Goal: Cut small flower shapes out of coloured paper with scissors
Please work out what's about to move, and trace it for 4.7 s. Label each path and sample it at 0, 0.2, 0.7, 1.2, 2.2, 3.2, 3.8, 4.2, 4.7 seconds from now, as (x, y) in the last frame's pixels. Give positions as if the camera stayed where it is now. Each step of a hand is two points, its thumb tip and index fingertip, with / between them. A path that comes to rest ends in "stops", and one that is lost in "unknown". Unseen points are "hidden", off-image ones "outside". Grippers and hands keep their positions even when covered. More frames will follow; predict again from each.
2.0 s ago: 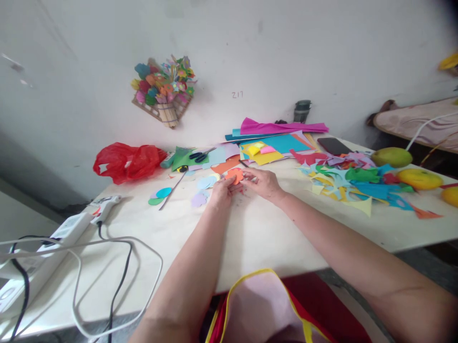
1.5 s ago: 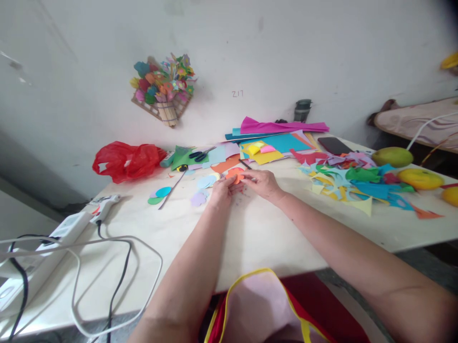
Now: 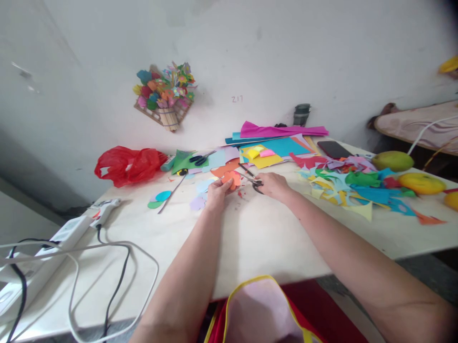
right hand: (257, 186)/(254, 180) (253, 182)/(252, 178) (248, 185)/(248, 182) (240, 182)/(243, 186) (239, 185)/(243, 191) stops

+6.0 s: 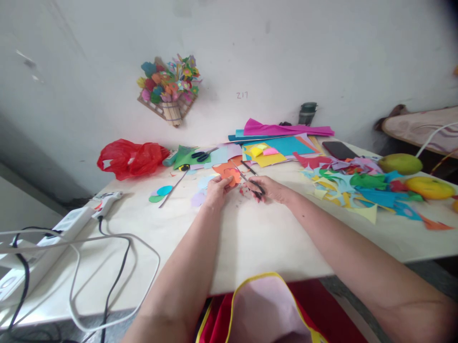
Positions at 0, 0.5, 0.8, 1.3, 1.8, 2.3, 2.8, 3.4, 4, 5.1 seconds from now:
right hand: (241, 184)/(247, 190) (245, 186)/(249, 191) (246, 186)/(248, 191) (247, 187)/(248, 192) (249, 188)/(250, 193) (252, 189)/(251, 193) stops

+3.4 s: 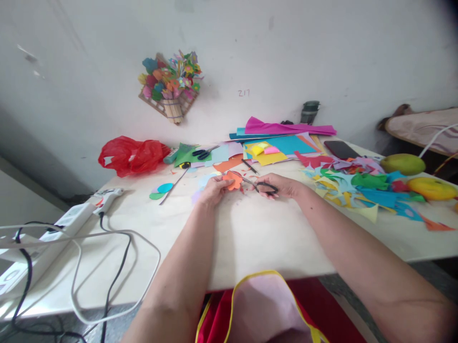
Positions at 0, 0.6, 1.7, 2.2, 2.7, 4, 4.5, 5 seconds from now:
left hand: (235, 181)/(232, 181) (235, 181)/(233, 181) (236, 180)/(233, 179) (238, 175)/(234, 174) (239, 173)/(235, 173) stops
right hand: (254, 189)/(252, 192) (257, 191)/(251, 191) (255, 189)/(250, 190) (251, 185)/(248, 185) (248, 182)/(249, 186) (241, 183)/(247, 187) stops

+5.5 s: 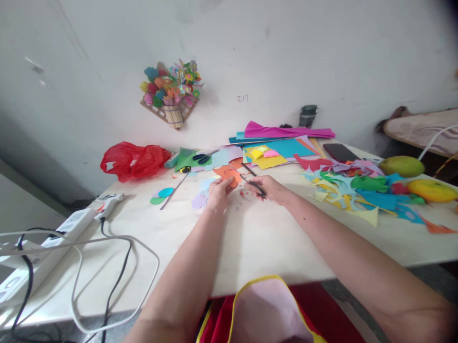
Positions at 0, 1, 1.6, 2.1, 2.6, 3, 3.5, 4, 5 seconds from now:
orange paper flower: (232, 178) (230, 179) (229, 180) (239, 188) (245, 194) (243, 190) (242, 184) (239, 181) (231, 175)
black-handled scissors with long steel blades: (250, 184) (251, 184) (253, 184) (257, 172) (252, 178) (253, 177) (253, 173) (255, 172) (247, 182)
left hand: (236, 177)/(231, 178) (234, 178)/(229, 179) (232, 180)/(229, 181) (241, 189)/(236, 190) (247, 196)/(243, 196) (246, 191)/(242, 191) (245, 186)/(241, 187) (242, 183)/(236, 185) (235, 175)/(226, 181)
right hand: (241, 187)/(246, 190) (241, 189)/(246, 191) (244, 188)/(247, 190) (249, 182)/(252, 177) (246, 192)/(246, 181) (246, 186)/(247, 176) (245, 183)/(248, 174) (243, 181)/(249, 175) (237, 184)/(244, 191)

